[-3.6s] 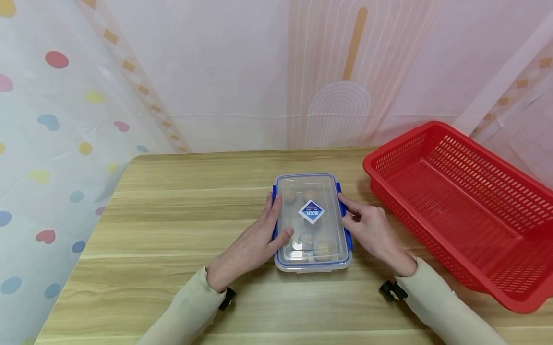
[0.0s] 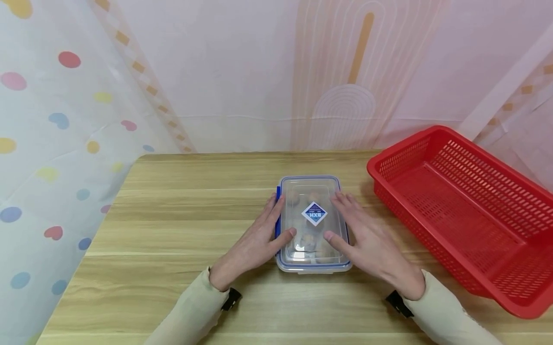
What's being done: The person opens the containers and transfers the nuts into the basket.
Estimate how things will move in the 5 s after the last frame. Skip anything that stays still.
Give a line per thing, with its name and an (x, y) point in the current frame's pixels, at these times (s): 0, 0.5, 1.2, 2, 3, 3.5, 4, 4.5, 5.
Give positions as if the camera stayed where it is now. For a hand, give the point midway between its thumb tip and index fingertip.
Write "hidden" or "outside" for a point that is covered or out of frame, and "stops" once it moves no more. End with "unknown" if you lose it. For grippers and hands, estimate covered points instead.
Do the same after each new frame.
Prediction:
left hand: (276, 211) (264, 206) (265, 207) (267, 210) (266, 209) (264, 210) stops

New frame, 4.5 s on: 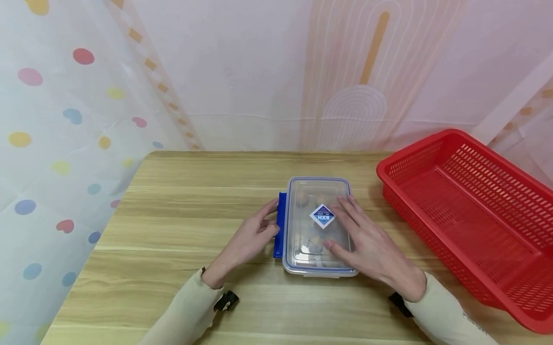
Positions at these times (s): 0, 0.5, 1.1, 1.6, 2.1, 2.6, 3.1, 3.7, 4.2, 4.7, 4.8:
clear plastic lid with blue seal: (321, 223) (321, 223) (321, 224) (321, 223) (322, 221) (322, 219) (325, 204) (325, 187) (325, 188) (325, 201) (324, 200)
left hand: (265, 210) (268, 210) (279, 216) (278, 215) (278, 215) (276, 215) (274, 205) (271, 191) (273, 194) stops
right hand: (315, 223) (332, 216) (335, 217) (335, 218) (338, 217) (339, 218) (346, 209) (351, 195) stops

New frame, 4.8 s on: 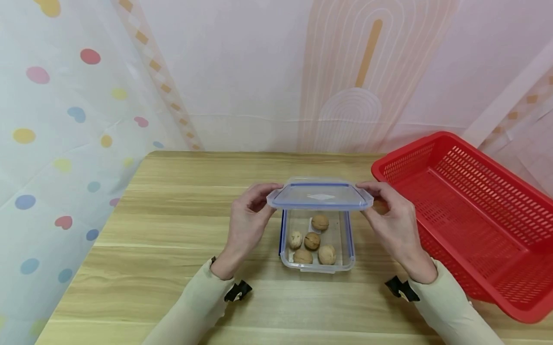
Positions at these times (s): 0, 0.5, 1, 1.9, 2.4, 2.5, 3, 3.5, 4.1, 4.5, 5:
clear plastic lid with blue seal: (320, 196) (314, 196) (305, 197) (257, 207) (228, 211) (225, 212) (211, 216) (201, 222) (201, 230) (205, 233) (206, 233)
left hand: (269, 193) (259, 192) (253, 197) (205, 202) (179, 205) (176, 205) (164, 210) (156, 213) (160, 219) (168, 224) (170, 222)
right hand: (343, 195) (341, 196) (329, 200) (281, 212) (252, 218) (248, 218) (232, 220) (219, 228) (219, 234) (221, 233) (216, 239)

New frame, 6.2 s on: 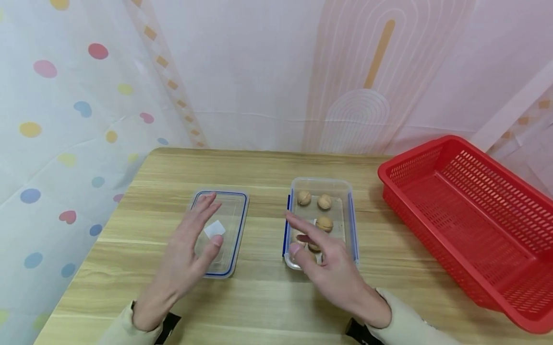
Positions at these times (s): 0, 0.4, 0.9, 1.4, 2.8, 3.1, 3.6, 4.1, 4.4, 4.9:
light brown walnut: (304, 198) (304, 198) (304, 198) (304, 198) (302, 200) (302, 203) (303, 203) (311, 201) (318, 203) (331, 207)
left hand: (210, 217) (240, 216) (274, 221) (287, 227) unknown
right hand: (276, 230) (298, 217) (299, 209) (296, 202) (289, 202) (288, 204) (289, 202) (298, 202) (305, 204) (320, 209)

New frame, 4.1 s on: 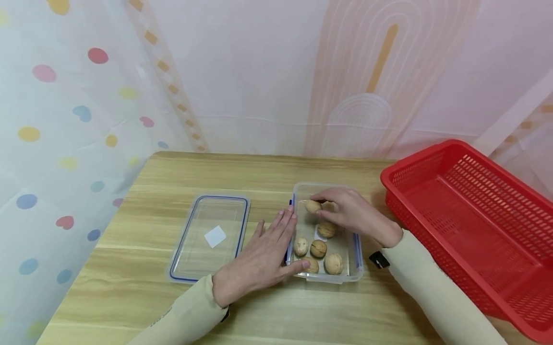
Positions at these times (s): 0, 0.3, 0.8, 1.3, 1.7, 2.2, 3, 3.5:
light brown walnut: (314, 206) (320, 208) (334, 213) (368, 212) (402, 211) (444, 210) (461, 192) (445, 186)
right hand: (300, 207) (307, 209) (322, 214) (354, 213) (388, 213) (431, 211) (447, 192) (432, 185)

